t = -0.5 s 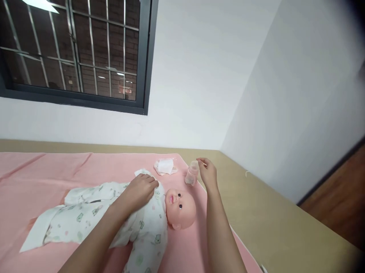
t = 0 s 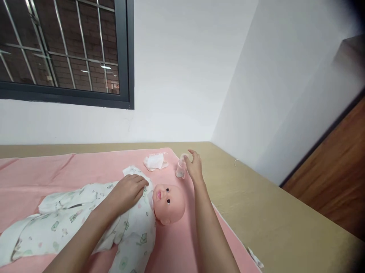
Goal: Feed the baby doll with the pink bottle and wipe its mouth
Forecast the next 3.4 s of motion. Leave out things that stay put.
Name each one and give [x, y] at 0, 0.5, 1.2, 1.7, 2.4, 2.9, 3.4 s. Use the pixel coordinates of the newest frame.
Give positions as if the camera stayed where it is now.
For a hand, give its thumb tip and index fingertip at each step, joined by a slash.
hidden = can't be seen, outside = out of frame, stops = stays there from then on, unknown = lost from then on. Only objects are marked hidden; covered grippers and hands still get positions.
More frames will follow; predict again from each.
pink baby bottle: [181, 170] [181, 170] [134, 176] [133, 178] [95, 162] [97, 170] [98, 173]
clear bottle cap: [184, 159] [184, 159] [145, 161] [149, 166] [173, 171] stops
left hand: [142, 185]/[148, 190] [132, 178]/[137, 178] [136, 178]/[137, 159] [131, 182]/[139, 164] [104, 165]/[94, 149] [104, 173]/[98, 162] [103, 177]/[97, 166]
right hand: [186, 156]/[187, 151] [182, 164]/[186, 153] [137, 170]/[141, 153] [139, 177]/[141, 159] [174, 175]/[172, 163] [173, 168]/[175, 165] [173, 169]/[173, 167]

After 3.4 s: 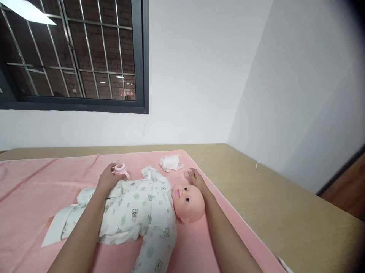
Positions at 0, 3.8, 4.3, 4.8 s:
right hand: [189, 170]/[189, 169] [198, 164]/[196, 164] [200, 165]/[196, 165] [191, 165]/[185, 171]

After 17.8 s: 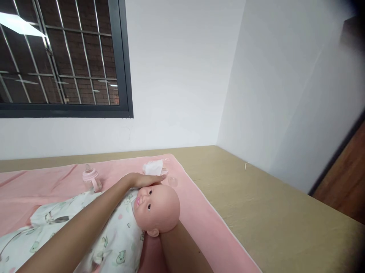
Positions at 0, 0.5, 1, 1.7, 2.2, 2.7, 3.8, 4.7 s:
baby doll in white pajamas: [96, 239] [98, 240] [100, 237] [92, 230] stops
white wipe: [153, 167] [153, 167] [153, 167] [153, 167] [146, 171] [117, 215] [128, 212] [134, 212]
left hand: [167, 175]/[164, 194] [167, 181]/[163, 198] [171, 180]/[164, 195] [139, 179]/[127, 186] [128, 173]/[125, 183] [115, 204]/[130, 187] [138, 201]/[129, 203] [142, 201]/[132, 202]

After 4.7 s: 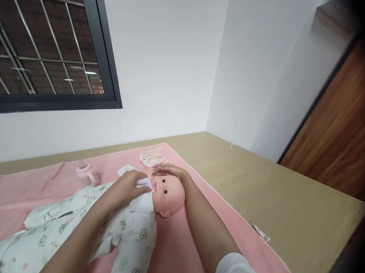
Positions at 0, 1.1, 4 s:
white wipe: [142, 196] [145, 189] [141, 197]
left hand: [149, 186]/[139, 188] [149, 179]/[147, 185] [143, 190]/[142, 195]

